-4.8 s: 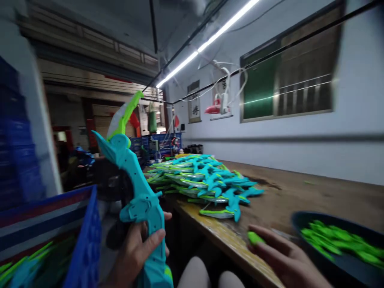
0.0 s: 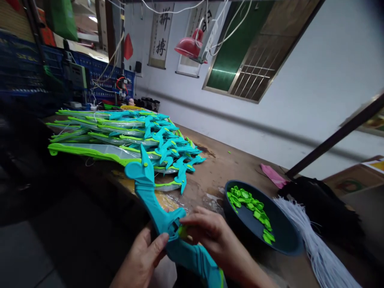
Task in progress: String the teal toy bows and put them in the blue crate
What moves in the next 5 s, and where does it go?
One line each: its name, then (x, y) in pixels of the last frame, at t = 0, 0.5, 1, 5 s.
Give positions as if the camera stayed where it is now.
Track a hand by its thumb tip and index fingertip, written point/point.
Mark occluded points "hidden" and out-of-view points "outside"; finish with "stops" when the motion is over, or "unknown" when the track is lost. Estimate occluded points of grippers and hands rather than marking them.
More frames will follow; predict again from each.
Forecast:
teal and green toy bow: (165, 226) (155, 224) (152, 227) hidden
small green plastic clip: (183, 232) (164, 235) (170, 247) hidden
left hand: (166, 229)/(171, 213) (158, 235)/(163, 215) (164, 251)/(169, 228) unknown
right hand: (188, 229)/(182, 227) (168, 233)/(167, 234) (163, 266)/(163, 229) outside

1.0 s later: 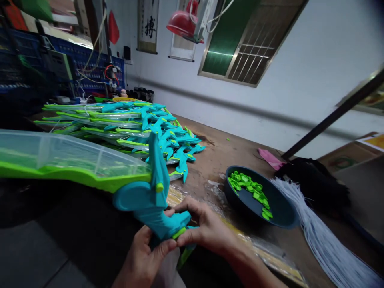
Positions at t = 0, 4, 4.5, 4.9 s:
teal and green toy bow: (159, 216) hidden outside outside
white bow string: hidden (158, 274) (218, 282) outside
right hand: (174, 251)/(171, 217) outside (234, 253)/(222, 251) (270, 264)/(263, 255)

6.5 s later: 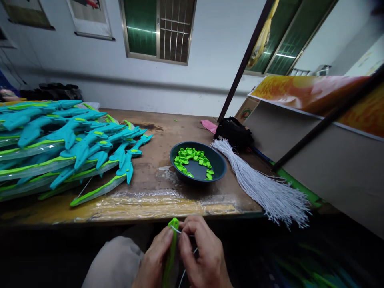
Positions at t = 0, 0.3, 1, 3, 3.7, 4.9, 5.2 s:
teal and green toy bow: (171, 258) (173, 262) (177, 266) hidden hidden hidden hidden
white bow string: (187, 248) (189, 254) (192, 256) outside hidden hidden hidden
left hand: (173, 229)/(182, 226) (178, 232)/(185, 227) (184, 232)/(190, 235) unknown
right hand: (187, 234)/(183, 244) (186, 236)/(183, 245) (192, 234)/(189, 243) outside unknown

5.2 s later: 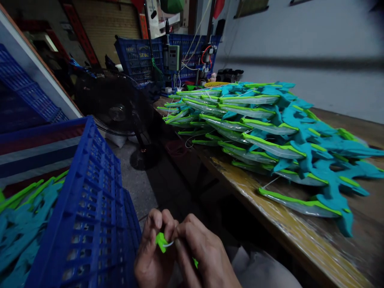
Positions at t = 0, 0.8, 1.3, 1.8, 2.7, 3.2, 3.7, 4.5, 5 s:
teal and green toy bow: (170, 251) (177, 250) (187, 246) (202, 260) (211, 275) (209, 271) (207, 277) (211, 283) hidden
white bow string: (169, 244) (185, 237) (195, 232) (210, 237) (218, 253) (223, 262) (217, 262) (223, 262) (227, 262)
left hand: (154, 231)/(157, 234) (169, 216)/(173, 220) (184, 217)/(191, 223) (208, 235)/(206, 241) (213, 237)/(213, 236) (220, 239)/(216, 251) (211, 240)/(210, 249) (215, 244)/(216, 249) unknown
right hand: (177, 244)/(170, 246) (180, 229)/(171, 233) (205, 200)/(199, 207) (217, 240)/(216, 247) (231, 252)/(229, 266) (222, 239)/(223, 244) (222, 252)/(219, 263) (227, 256)/(220, 257) (234, 255)/(241, 274)

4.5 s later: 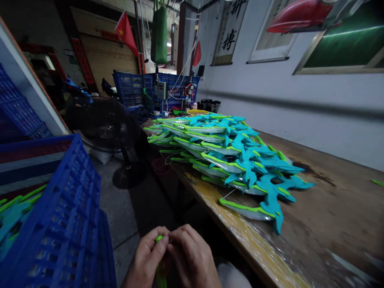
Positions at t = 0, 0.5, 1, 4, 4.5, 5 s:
teal and green toy bow: hidden hidden hidden outside hidden (272, 142)
right hand: (174, 243)/(168, 244) (183, 246)/(187, 262) unknown

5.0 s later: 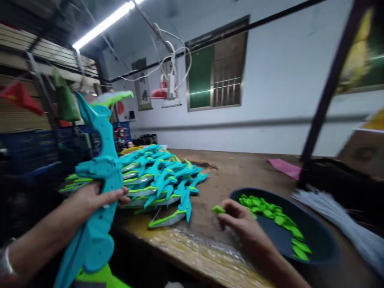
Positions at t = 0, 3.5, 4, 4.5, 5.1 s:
teal and green toy bow: (105, 180) (124, 227) (139, 230) (146, 232) (145, 235)
small green plastic clip: hidden hidden (200, 207) (149, 243) (146, 242)
left hand: (125, 191)/(122, 197) (120, 232)/(128, 223) (134, 238)/(140, 225) (140, 243)/(144, 226) (144, 245)/(146, 230)

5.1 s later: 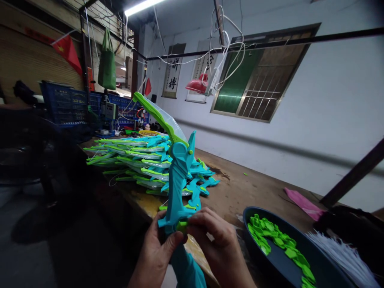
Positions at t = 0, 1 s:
teal and green toy bow: (176, 218) (180, 230)
small green plastic clip: (182, 226) (190, 240)
left hand: (179, 227)/(173, 213) (186, 239)/(172, 223)
right hand: (188, 223)/(188, 230) (192, 243)/(190, 227)

